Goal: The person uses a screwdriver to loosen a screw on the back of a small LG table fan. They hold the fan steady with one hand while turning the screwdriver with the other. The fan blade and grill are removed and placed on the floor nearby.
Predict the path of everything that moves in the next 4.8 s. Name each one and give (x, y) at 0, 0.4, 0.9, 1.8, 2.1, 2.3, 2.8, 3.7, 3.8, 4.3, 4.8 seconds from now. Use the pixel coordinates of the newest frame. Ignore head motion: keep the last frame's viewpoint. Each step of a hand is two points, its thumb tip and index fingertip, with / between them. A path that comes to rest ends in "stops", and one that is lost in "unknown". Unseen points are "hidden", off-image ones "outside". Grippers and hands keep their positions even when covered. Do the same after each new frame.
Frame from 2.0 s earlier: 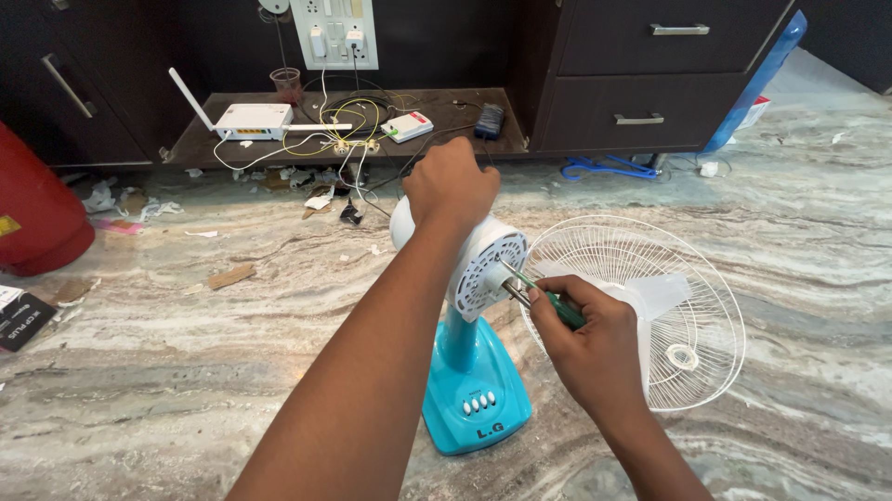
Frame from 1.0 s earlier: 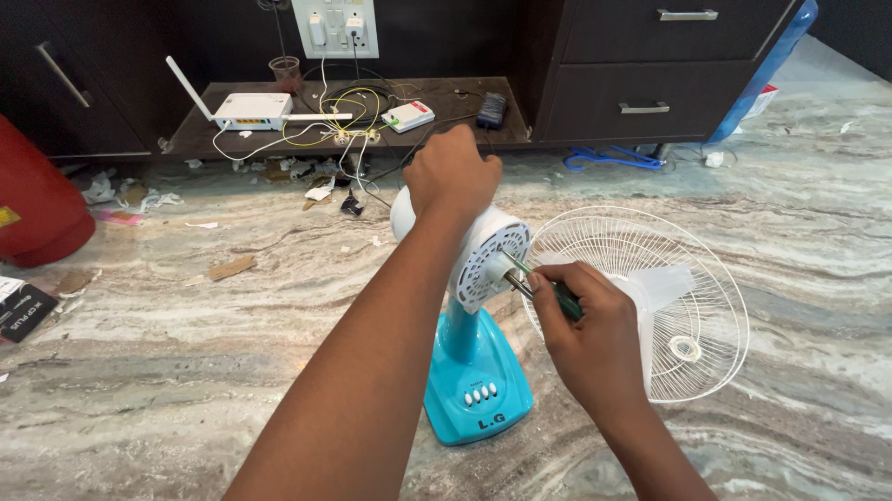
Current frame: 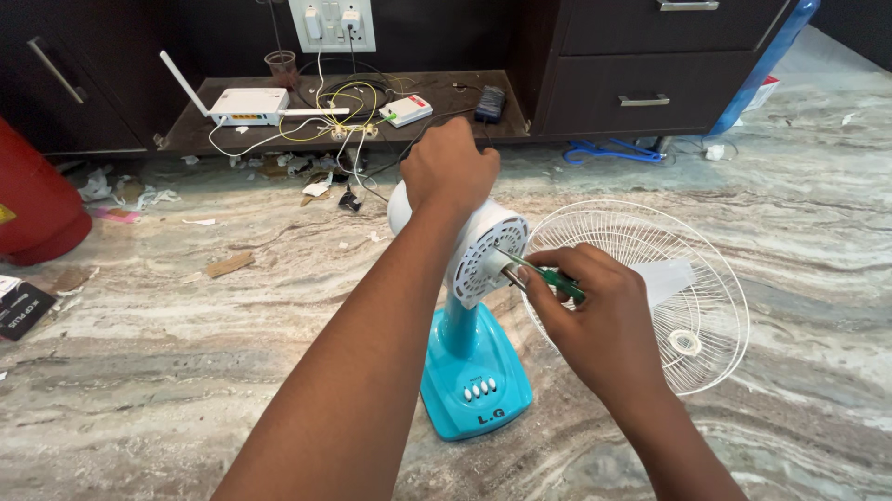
left hand: (488, 154)/(464, 152) (493, 143)/(476, 152) (487, 238)/(492, 191) stops
right hand: (524, 277)/(530, 263) (531, 275)/(537, 265) (540, 285)/(541, 269) (533, 282)/(531, 265) (534, 283)/(532, 265) (533, 281)/(532, 264) (530, 278)/(536, 259) (527, 276)/(533, 259) (537, 268)/(535, 255) stops

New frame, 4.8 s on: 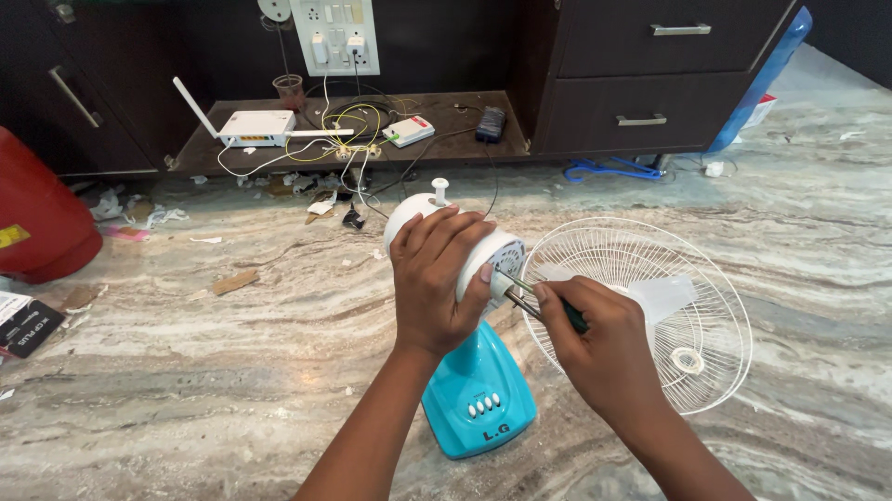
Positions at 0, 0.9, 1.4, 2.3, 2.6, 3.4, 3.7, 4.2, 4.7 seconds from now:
green-handled screwdriver: (559, 303) (554, 305) (558, 306) (550, 297) stops
right hand: (539, 292)/(542, 289) (534, 305)/(538, 285) (534, 302)/(538, 286) (535, 298)/(538, 288) (533, 301)/(535, 283) (525, 302)/(532, 275) (531, 294)/(534, 286) (521, 301)/(523, 285) (528, 300)/(532, 285)

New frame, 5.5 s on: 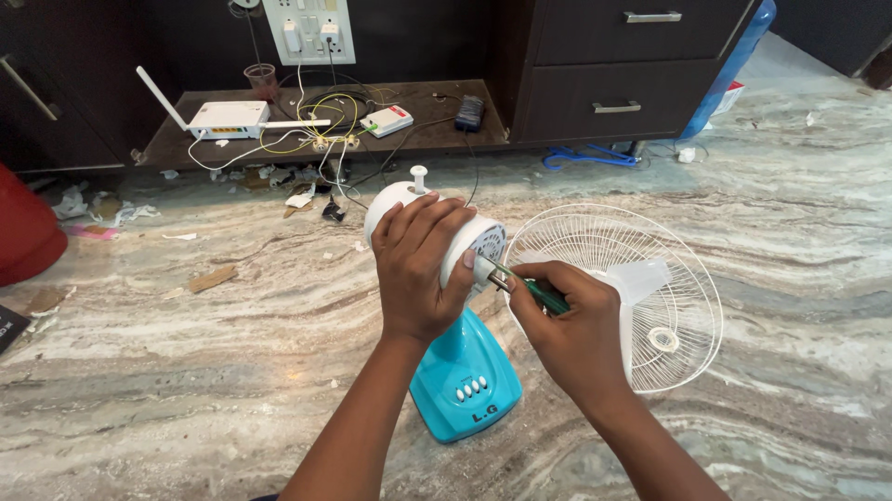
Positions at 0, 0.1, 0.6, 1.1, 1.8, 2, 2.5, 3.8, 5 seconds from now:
green-handled screwdriver: (532, 288) (533, 287) (537, 290) (536, 287) (538, 287) (539, 286) (537, 283) (535, 279) (511, 242)
right hand: (511, 283)/(516, 272) (511, 283)/(517, 272) (517, 286)/(520, 273) (516, 283)/(520, 274) (514, 280)/(511, 278) (514, 279)/(511, 277) (516, 282)/(520, 265) (526, 283)/(525, 266) (479, 259)/(495, 260)

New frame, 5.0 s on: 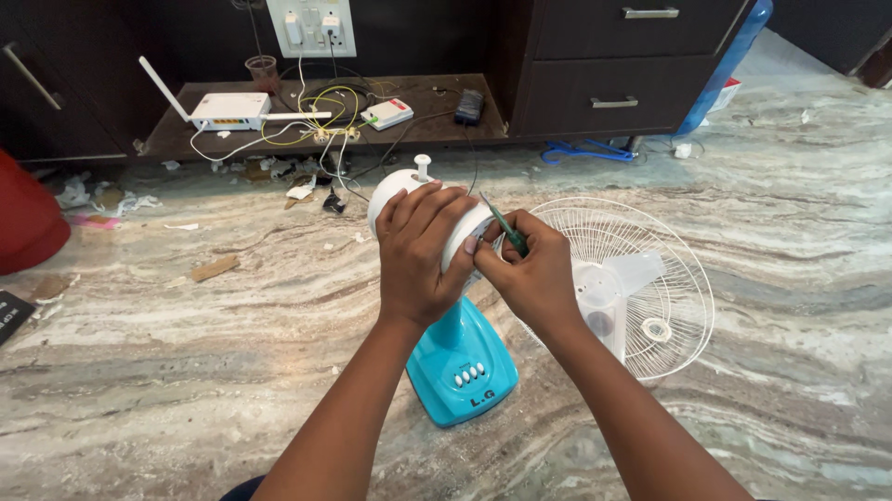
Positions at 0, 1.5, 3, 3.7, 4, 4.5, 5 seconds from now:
green-handled screwdriver: (507, 230) (534, 277) (531, 271) stops
right hand: (476, 246)/(491, 247) (518, 276)/(517, 267) (523, 279)/(520, 259) (523, 282)/(522, 257) (523, 277)/(523, 260) (525, 264)/(522, 255) (514, 273)/(517, 256)

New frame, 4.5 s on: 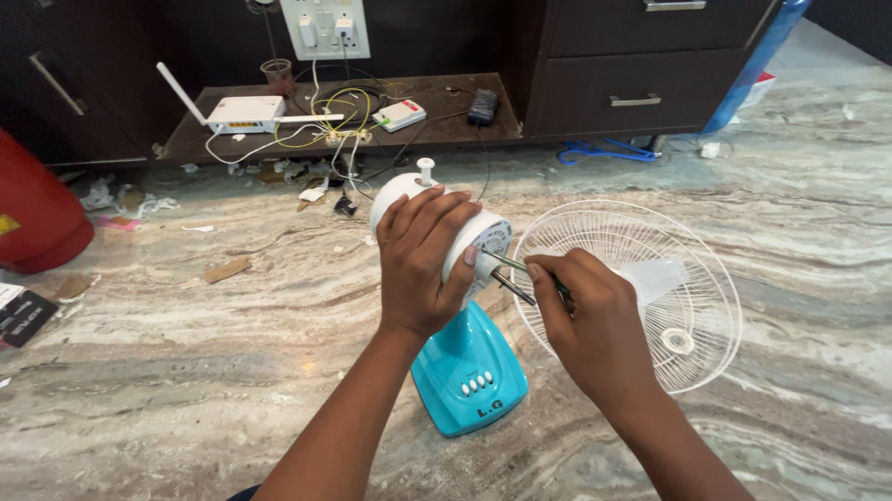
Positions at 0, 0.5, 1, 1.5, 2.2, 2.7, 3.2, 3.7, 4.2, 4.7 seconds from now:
green-handled screwdriver: (538, 274) (534, 273) (536, 283) (542, 282) (541, 283) (544, 285) (526, 249) (519, 248) (506, 251) (502, 254)
left hand: (476, 249)/(476, 208) (475, 249)/(476, 207) (474, 249)/(475, 208) (474, 248)/(476, 206) (475, 247)/(476, 206) (477, 248)/(477, 207) (464, 157)/(458, 160) (461, 156)/(452, 167) stops
right hand: (531, 272)/(528, 262) (519, 281)/(523, 263) (514, 283)/(511, 269) (523, 280)/(523, 271) (522, 276)/(518, 273) (525, 277)/(522, 278) (487, 256)/(498, 244) stops

